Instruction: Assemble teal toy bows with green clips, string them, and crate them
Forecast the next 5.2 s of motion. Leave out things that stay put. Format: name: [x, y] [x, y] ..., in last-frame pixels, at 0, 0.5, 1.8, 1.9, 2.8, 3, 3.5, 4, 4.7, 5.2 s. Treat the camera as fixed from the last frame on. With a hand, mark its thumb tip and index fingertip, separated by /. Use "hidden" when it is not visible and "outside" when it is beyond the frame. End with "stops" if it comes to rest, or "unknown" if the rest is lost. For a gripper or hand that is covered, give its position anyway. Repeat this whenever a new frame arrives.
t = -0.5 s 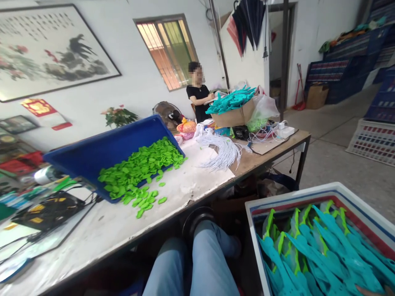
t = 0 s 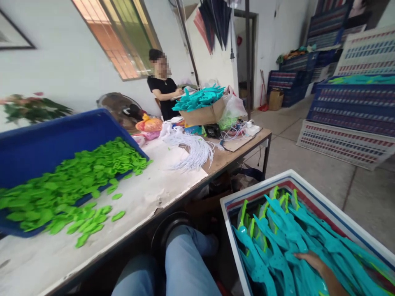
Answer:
bunch of teal toy bows: hidden [290, 268] outside outside outside outside outside outside outside outside
teal toy bow with green tips: hidden hidden hidden hidden outside outside [132, 293] [132, 285] stops
green plastic clip: [118, 216] [118, 216] [118, 216] [118, 216] [118, 216] [118, 216] [118, 216] [118, 216] [113, 229] [134, 275]

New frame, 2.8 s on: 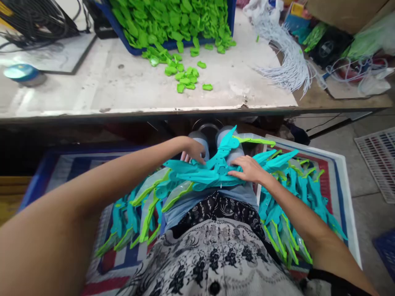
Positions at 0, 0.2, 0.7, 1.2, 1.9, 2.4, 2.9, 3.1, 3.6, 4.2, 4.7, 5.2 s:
bunch of teal toy bows: [217, 174] [219, 177] [212, 188] [213, 186] [220, 184] stops
teal toy bow with green tips: [213, 161] [215, 161] [209, 146] [208, 142] [209, 141] [209, 141] [210, 141] [209, 140] [208, 142] [211, 132] [213, 132] [214, 131]
green plastic clip: [207, 87] [207, 87] [207, 87] [207, 87] [208, 94] [212, 138] hidden hidden hidden hidden hidden hidden
green plastic clip: [180, 88] [180, 88] [180, 88] [180, 88] [180, 88] [180, 88] [180, 88] [180, 88] [179, 83] [224, 138] [215, 137] [218, 135]
left hand: [204, 166]/[203, 163] [212, 172]/[209, 173] [222, 150]/[218, 146] [207, 139]/[205, 135] [212, 134]/[210, 137] [212, 132]/[211, 136] [215, 137]/[212, 138] [213, 136]/[212, 137] [216, 149]/[217, 134] [215, 131]/[213, 134] [217, 128]/[213, 133] [217, 135]/[210, 132]
right hand: [228, 174]/[229, 166] [226, 177]/[227, 170] [213, 186]/[208, 168] [216, 180]/[207, 173] [208, 98]/[207, 99] [212, 137]/[214, 138] [211, 141]/[217, 137] [210, 141]/[213, 140] [175, 87]/[179, 88] [224, 138]/[226, 140] [213, 137]/[217, 139] [214, 136]/[218, 143]

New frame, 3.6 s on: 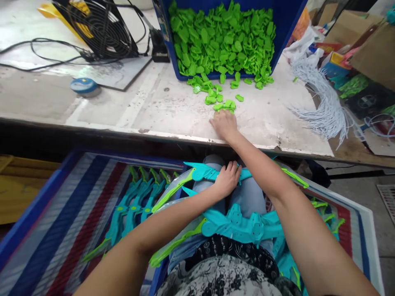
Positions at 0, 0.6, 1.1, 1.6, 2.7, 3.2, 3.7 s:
teal toy bow with green tips: [231, 174] [238, 167] [240, 168] [241, 167] [235, 170] [234, 175] [234, 175]
green plastic clip: [217, 113] [252, 178] [241, 172] [244, 170] hidden hidden hidden
left hand: [238, 182]/[241, 167] [243, 167]/[238, 167] [245, 165]/[239, 167] [244, 172]/[237, 166] [239, 173]/[242, 163] [235, 200]/[239, 191] [235, 234]/[235, 220]
right hand: [212, 118]/[214, 117] [254, 181]/[253, 180] [240, 174]/[242, 174] [240, 172]/[242, 178] [228, 196]/[228, 192] [312, 160]/[305, 156] [343, 134]/[341, 144]

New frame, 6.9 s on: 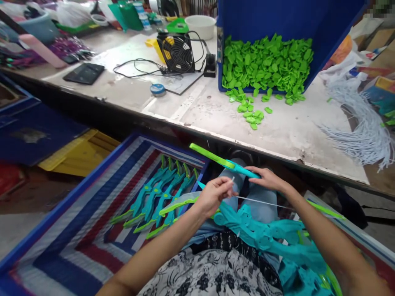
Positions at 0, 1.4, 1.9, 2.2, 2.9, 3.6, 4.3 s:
teal toy bow with green tips: [262, 178] [263, 183] [254, 181] [253, 182] [259, 186] [262, 188] [264, 188]
white bow string: [256, 201] [237, 176] [228, 190] [224, 190] [245, 204] [250, 204] [263, 221]
left hand: [234, 182]/[230, 186] [209, 141]/[202, 136] [198, 154]/[197, 151] [196, 156]/[195, 152] [191, 148]/[192, 151] [189, 149]/[189, 152] [196, 157]/[198, 158]
right hand: [248, 180]/[242, 168] [250, 182]/[243, 172] [220, 157]/[215, 151] [194, 151]/[194, 154] [191, 158]/[190, 160] [191, 151]/[185, 145] [198, 154]/[195, 157]

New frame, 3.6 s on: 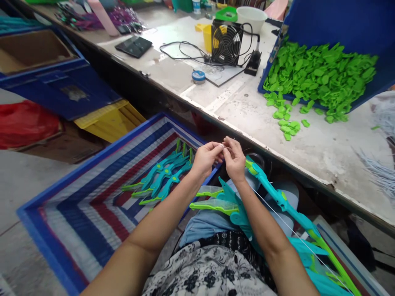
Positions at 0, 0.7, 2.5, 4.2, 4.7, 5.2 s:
bunch of teal toy bows: [244, 218] [244, 218] [244, 218] hidden hidden [258, 217]
teal toy bow with green tips: [281, 201] [284, 204] [151, 172] [189, 188] [188, 188] [191, 184]
green plastic clip: hidden hidden [154, 174] hidden hidden [191, 184]
white bow string: [281, 219] [290, 239] [139, 147] hidden hidden hidden
left hand: [227, 146]/[223, 148] [228, 154]/[228, 155] [149, 175]/[150, 164] [195, 186]/[192, 181] [198, 180]/[196, 180] [198, 156]/[198, 156]
right hand: [226, 148]/[222, 141] [232, 152]/[227, 155] [260, 183]/[255, 181] unknown

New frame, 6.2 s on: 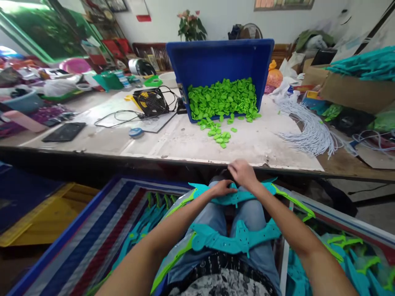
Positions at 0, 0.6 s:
left hand: [237, 191]/[236, 185] [227, 166]/[225, 161]
right hand: [228, 169]/[228, 169] [230, 158]/[227, 159]

